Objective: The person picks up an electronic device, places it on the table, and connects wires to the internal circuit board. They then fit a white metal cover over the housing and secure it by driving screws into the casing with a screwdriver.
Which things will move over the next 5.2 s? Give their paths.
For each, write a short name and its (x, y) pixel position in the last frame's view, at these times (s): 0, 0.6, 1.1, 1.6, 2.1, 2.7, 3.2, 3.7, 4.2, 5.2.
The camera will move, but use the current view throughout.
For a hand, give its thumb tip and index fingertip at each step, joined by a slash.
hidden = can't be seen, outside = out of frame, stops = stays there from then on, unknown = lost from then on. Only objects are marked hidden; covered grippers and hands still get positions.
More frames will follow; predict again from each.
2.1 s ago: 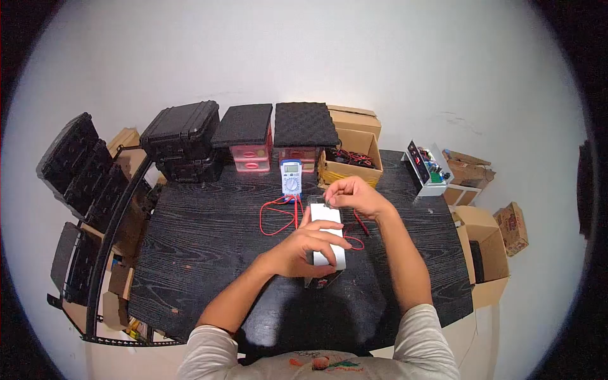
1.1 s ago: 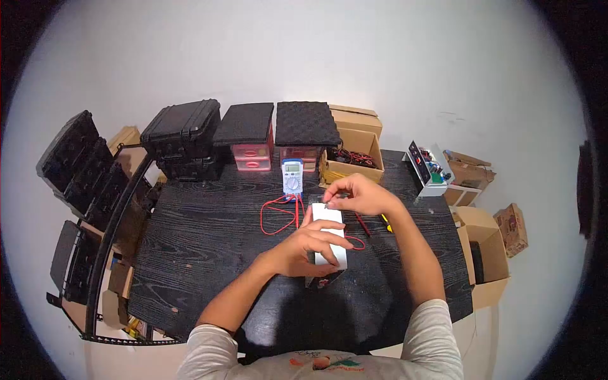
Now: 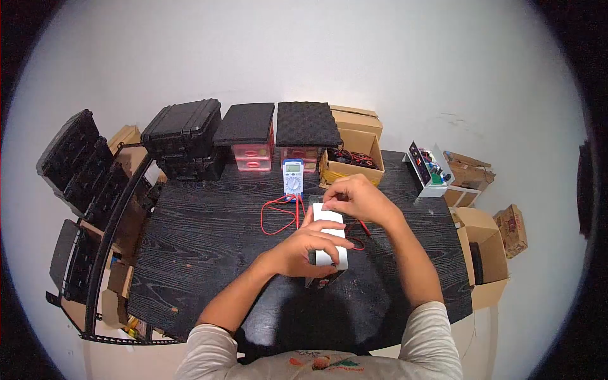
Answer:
yellow and black screwdriver: hidden (389, 226) (385, 170) (359, 160) (347, 156) (337, 150) (338, 147) (345, 150) (347, 152) (339, 149)
left hand: (328, 271)/(331, 266) (329, 240)/(333, 209) (329, 239)/(334, 208) (327, 241)/(332, 207) (326, 240)/(333, 207) (325, 267)/(349, 247) (330, 268)/(351, 248) stops
right hand: (328, 207)/(328, 200) (380, 213)/(393, 204) (395, 150)/(387, 142) (374, 147)/(361, 128) (335, 160)/(334, 138) (336, 151)/(335, 138) (334, 146)/(335, 138) (335, 149)/(340, 133) (333, 152)/(333, 137) (335, 148)/(334, 140)

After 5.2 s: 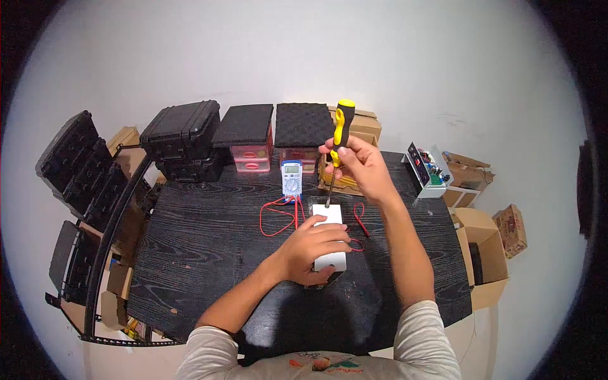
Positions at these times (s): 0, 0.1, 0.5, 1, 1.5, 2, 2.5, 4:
yellow and black screwdriver: (338, 151) (342, 152) (342, 153) (348, 156) (342, 154) (366, 147) (370, 225) (365, 229)
right hand: (334, 150)/(333, 142) (337, 149)/(335, 144) (334, 152)/(332, 144) (334, 158)/(331, 143) (331, 161)/(335, 147) (374, 138)/(360, 130) (379, 229)/(355, 211) (367, 239)/(359, 205)

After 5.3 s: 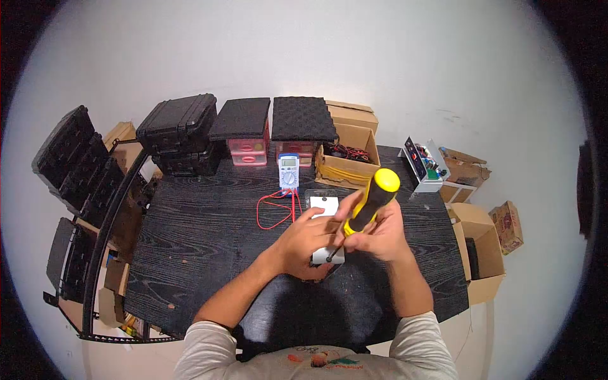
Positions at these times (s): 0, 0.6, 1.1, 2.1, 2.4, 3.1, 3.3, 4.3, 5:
white metal-cased electronic device: (325, 237) (325, 238) (326, 237) (313, 259) (314, 260) (312, 257) (310, 239) (317, 240) (315, 240)
yellow and black screwdriver: (358, 220) (371, 204) (373, 206) (372, 213) stops
left hand: (328, 264)/(343, 244) (328, 262)/(347, 243) (325, 268)/(322, 211) (307, 287)/(328, 228) (307, 288)/(329, 231) (280, 271)/(294, 238) (295, 276)/(324, 242) (315, 281)/(334, 247) (318, 288)/(333, 252)
right hand: (345, 240)/(347, 198) (369, 211)/(363, 187) (367, 205)/(377, 207) (336, 275)/(341, 233) (327, 293)/(327, 239) (317, 287)/(302, 238) (313, 283)/(326, 215) (321, 202)/(322, 200) (329, 265)/(323, 259)

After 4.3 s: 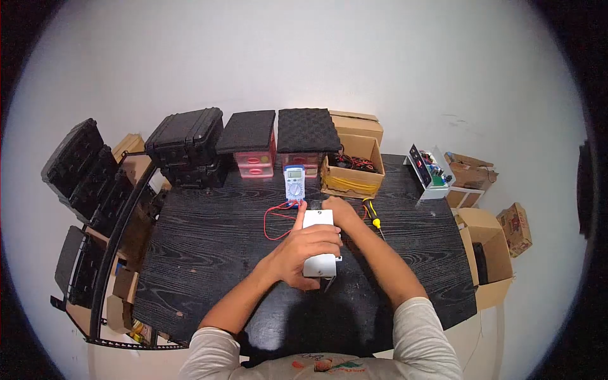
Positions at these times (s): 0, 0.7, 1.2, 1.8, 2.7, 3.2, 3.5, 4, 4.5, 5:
small black screw: hidden hidden hidden hidden hidden hidden hidden (332, 193) (319, 212) (318, 211)
left hand: (319, 290)/(337, 257) (322, 296)/(336, 261) (324, 295)/(338, 259) (326, 294)/(339, 257) (324, 283)/(338, 261) (330, 270)/(344, 244) (309, 207)/(334, 211) (295, 181)/(335, 210) (304, 177)/(341, 208) (302, 177)/(339, 206)
right hand: (326, 212)/(328, 210) (332, 274)/(326, 268) (329, 276)/(324, 269) (327, 280)/(320, 268) (332, 215)/(338, 215) (326, 210)/(327, 210) (319, 208)/(324, 208) (337, 193)/(332, 189) (324, 211)/(320, 209) (321, 212)/(319, 208)

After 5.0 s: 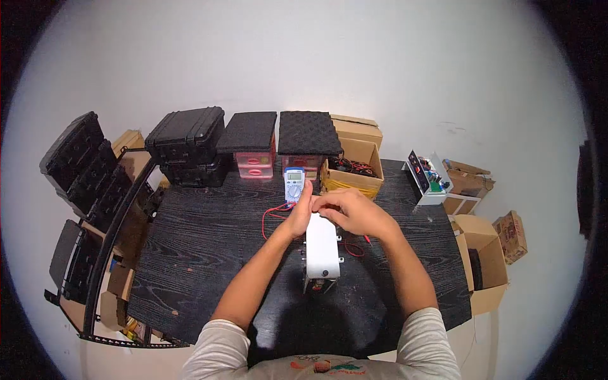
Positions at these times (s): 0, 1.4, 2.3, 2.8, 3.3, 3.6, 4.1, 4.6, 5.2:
yellow and black screwdriver: (374, 226) (374, 226) (364, 168) (353, 168) (350, 167) (350, 170) (339, 166) stops
left hand: (303, 178)/(339, 208) (316, 182)/(342, 215) (327, 212)/(342, 213) (324, 211)/(341, 214) (323, 200)/(340, 213) (318, 194)/(337, 213) stops
right hand: (322, 214)/(320, 210) (339, 190)/(346, 193) (368, 169)/(365, 144) (355, 170)/(353, 144) (342, 170)/(344, 153) (338, 169)/(339, 156) (334, 170)/(335, 154) (327, 177)/(330, 161) (331, 174)/(328, 159)

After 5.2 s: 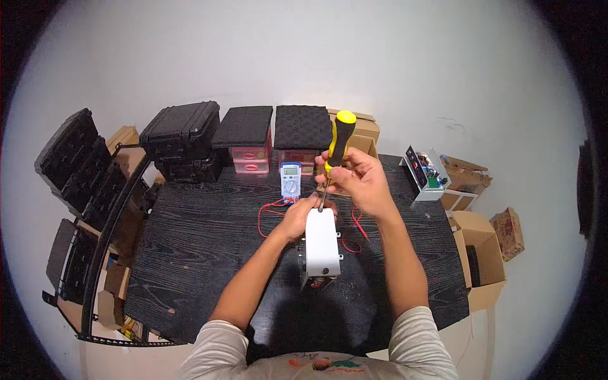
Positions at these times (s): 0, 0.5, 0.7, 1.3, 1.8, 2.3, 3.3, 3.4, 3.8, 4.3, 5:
white metal-cased electronic device: (321, 249) (322, 249) (323, 249) (326, 249) (334, 249) stops
yellow and black screwdriver: (333, 162) (335, 162) (345, 165) (339, 160) (345, 163) (399, 200) (402, 254) (398, 248) (390, 239) stops
small black screw: (325, 270) (325, 270) (325, 270) (325, 270) (325, 270) (331, 269) (344, 269) stops
small black screw: (320, 210) (321, 210) (322, 210) (328, 210) (338, 210) stops
left hand: (315, 191)/(334, 209) (315, 191)/(333, 208) (317, 190)/(336, 211) (323, 193)/(339, 211) (347, 273)/(363, 256) (342, 273)/(362, 263) (341, 274)/(358, 262) (341, 275)/(358, 262) (343, 277)/(354, 263) stops
right hand: (328, 169)/(325, 153) (329, 170)/(331, 156) (328, 169)/(337, 154) (336, 167)/(336, 148) (346, 168)/(346, 155) (408, 203)/(400, 174) (392, 266)/(400, 236) (393, 259)/(391, 234) (400, 248)/(385, 226) (383, 250)/(390, 217) (390, 256)/(390, 223)

